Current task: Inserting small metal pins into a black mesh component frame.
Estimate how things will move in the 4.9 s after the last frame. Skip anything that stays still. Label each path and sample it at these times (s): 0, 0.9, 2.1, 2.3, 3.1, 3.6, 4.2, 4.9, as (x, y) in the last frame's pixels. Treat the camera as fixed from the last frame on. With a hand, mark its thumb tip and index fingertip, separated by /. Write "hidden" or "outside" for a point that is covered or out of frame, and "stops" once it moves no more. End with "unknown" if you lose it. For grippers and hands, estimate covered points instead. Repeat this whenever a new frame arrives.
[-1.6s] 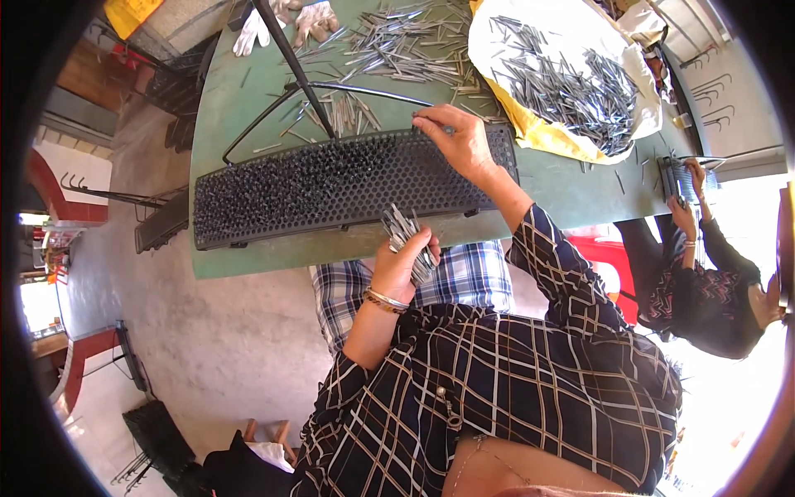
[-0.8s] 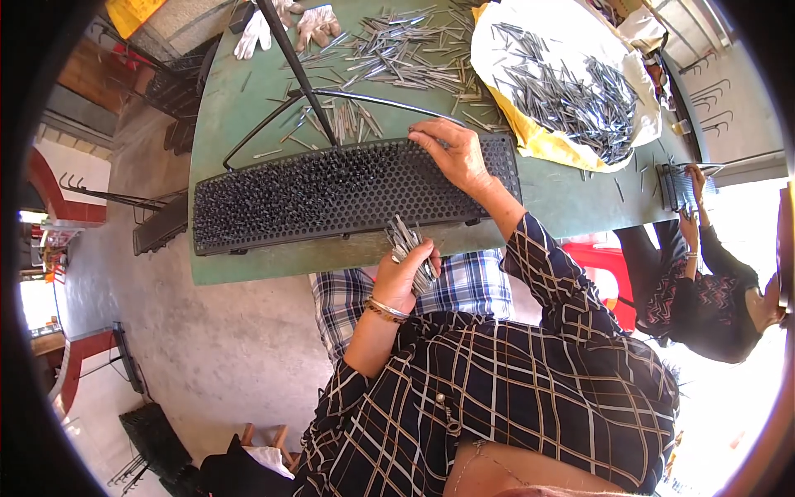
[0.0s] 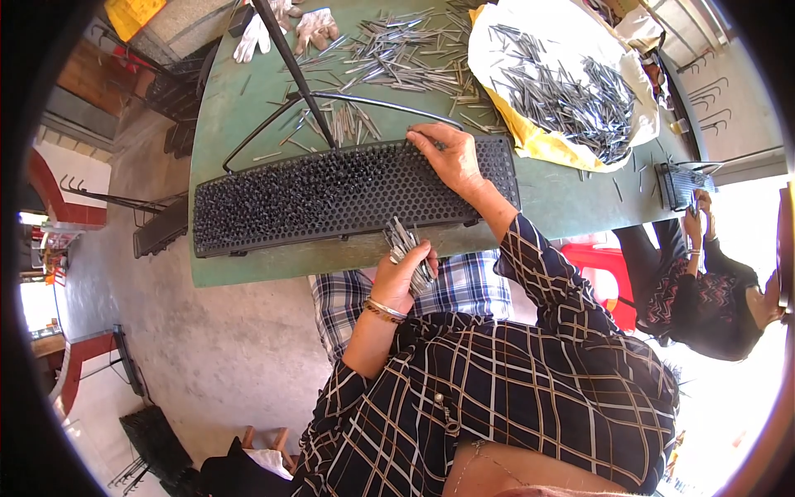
small pinch of metal pins: hidden hidden hidden hidden hidden (418, 195) (433, 145) (426, 150)
right hand: (413, 139)/(414, 131) (408, 148)/(405, 133) (417, 144)/(415, 133) (418, 143)/(417, 133) (414, 220)/(414, 218) (418, 177)/(416, 174) (410, 142)/(411, 131) (409, 149)/(407, 135)

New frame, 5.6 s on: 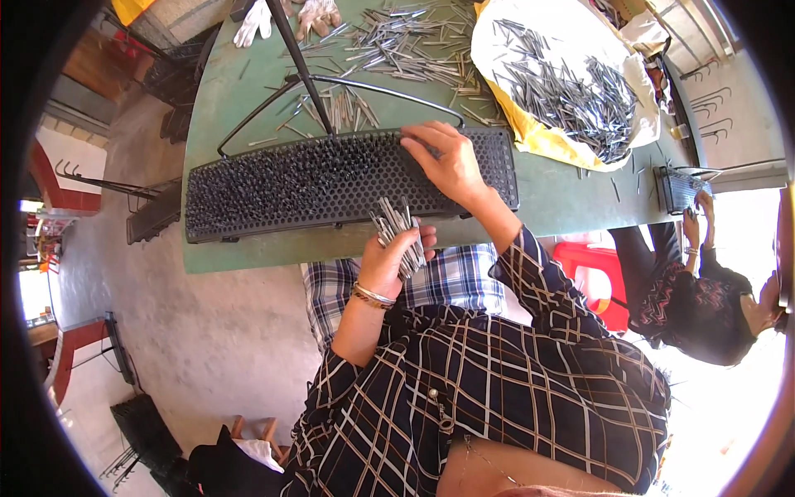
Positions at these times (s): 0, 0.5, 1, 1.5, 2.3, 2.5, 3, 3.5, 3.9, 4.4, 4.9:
small pinch of metal pins: (429, 148) (416, 163) hidden hidden hidden hidden hidden hidden hidden hidden hidden
right hand: (408, 148)/(409, 136) (416, 145)/(415, 135) (396, 146)/(395, 133) (404, 210)/(407, 205) (407, 130)/(408, 122) (407, 132)/(409, 123) (401, 145)/(400, 135) (403, 150)/(406, 140) (410, 200)/(411, 196) (417, 128)/(420, 120) (415, 135)/(418, 126)

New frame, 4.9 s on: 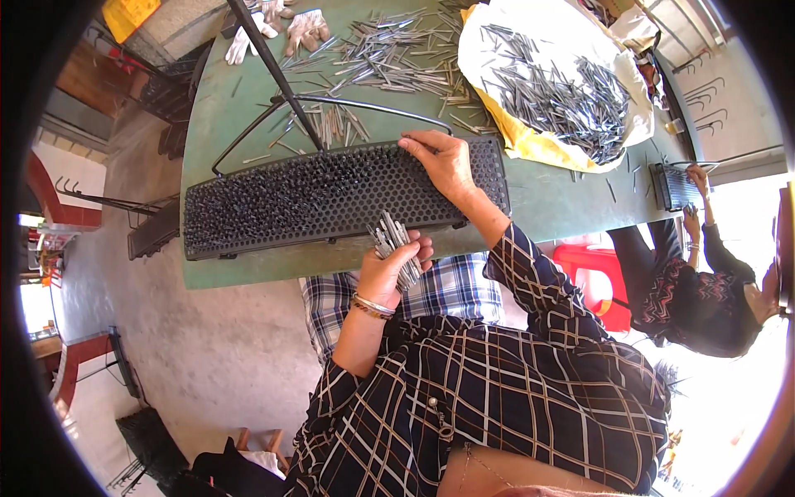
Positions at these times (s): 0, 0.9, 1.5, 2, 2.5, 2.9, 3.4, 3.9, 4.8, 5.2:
small pinch of metal pins: hidden hidden (399, 216) (396, 205) (394, 188) (403, 190) (402, 151) hidden hidden hidden
left hand: (414, 246)/(416, 235) (410, 242)/(413, 229) (414, 244)/(414, 232) (396, 237)/(402, 230) (392, 238)/(398, 226) (397, 235)/(401, 238) (401, 240)/(405, 239) (403, 239)/(407, 241) (408, 244)/(414, 244) (401, 247)/(407, 245)
right hand: (405, 145)/(407, 136) (400, 193)/(403, 188) (392, 193)/(393, 194) (390, 177)/(391, 180) (393, 161)/(394, 164) (396, 166)/(400, 169) (376, 149)/(377, 144) (375, 155)/(378, 149) (380, 162)/(381, 154) (387, 156)/(388, 151)

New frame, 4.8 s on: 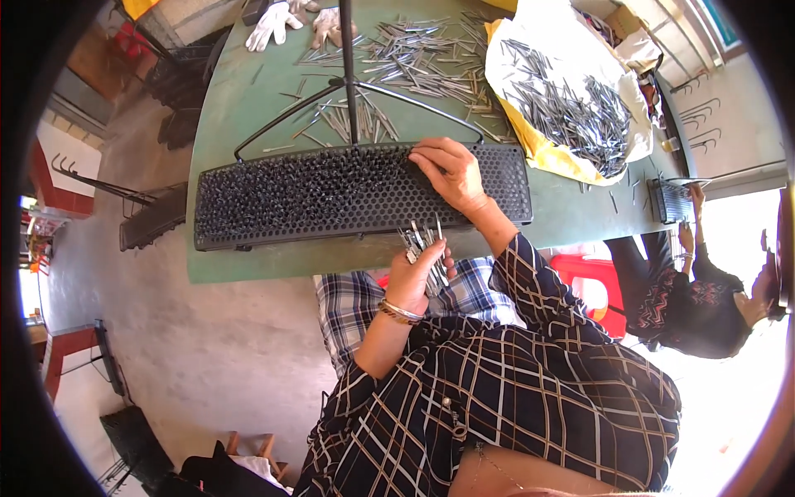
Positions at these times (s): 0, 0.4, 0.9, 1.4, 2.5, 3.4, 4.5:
right hand: (416, 160)/(417, 153) (423, 155)/(423, 150) (413, 157)/(416, 151) (407, 161)/(415, 157) (415, 163)/(423, 157) (427, 144)/(427, 130) (437, 216)/(435, 215)

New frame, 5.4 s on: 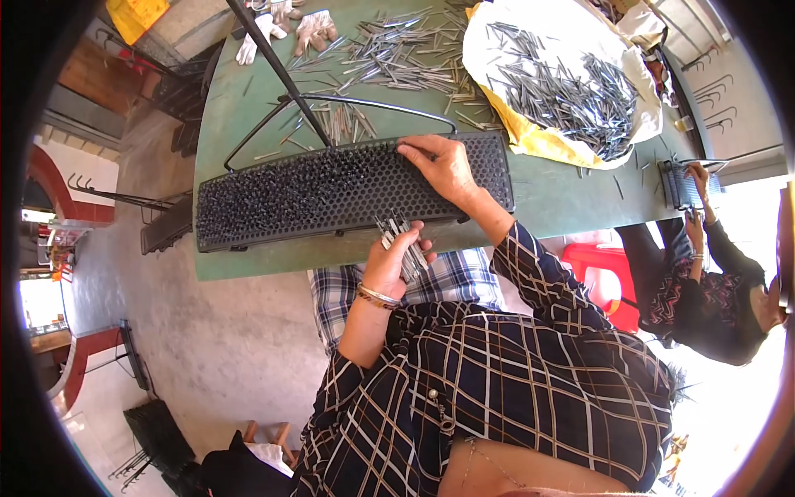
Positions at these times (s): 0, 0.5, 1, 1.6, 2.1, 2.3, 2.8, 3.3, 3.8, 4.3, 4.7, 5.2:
right hand: (404, 152)/(405, 141) (407, 160)/(402, 147) (412, 154)/(409, 145) (405, 158)/(408, 152) (408, 198)/(412, 197) (410, 204)/(413, 201) (412, 129)/(417, 125) (401, 150)/(404, 142) (400, 147)/(406, 143) (398, 155)/(403, 149) (402, 212)/(405, 204) (413, 131)/(416, 125)

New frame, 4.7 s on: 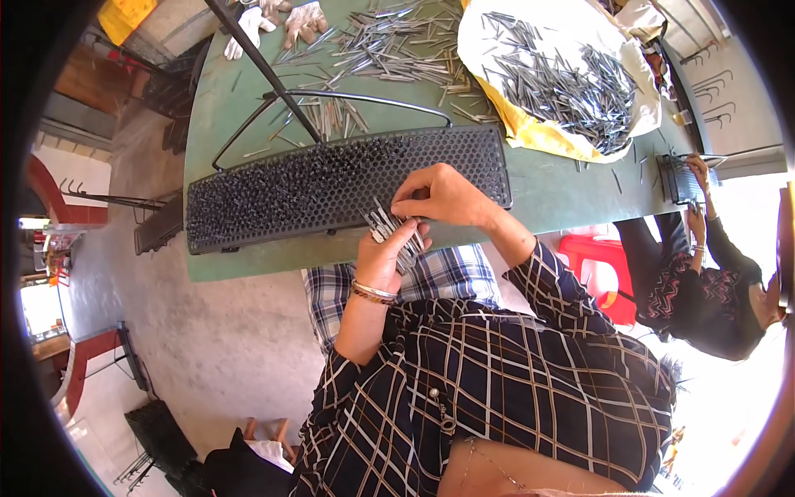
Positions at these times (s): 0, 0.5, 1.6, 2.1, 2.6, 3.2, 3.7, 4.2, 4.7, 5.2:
small pinch of metal pins: hidden hidden (436, 230) (428, 148) (439, 130) (433, 132) (429, 131) (435, 131) (430, 133) hidden
left hand: (409, 223)/(410, 215) (416, 226)/(413, 215) (419, 224)/(422, 212) (418, 217)/(425, 208) (411, 215)/(417, 207) (410, 217)/(418, 207) unknown
right hand: (397, 209)/(400, 201) (408, 124)/(411, 118) (414, 214)/(412, 206) (436, 130)/(438, 128) (421, 123)/(425, 115) (419, 126)/(423, 118) (412, 125)/(417, 119) (416, 126)/(422, 120) (411, 134)/(414, 122) (423, 136)/(424, 128)

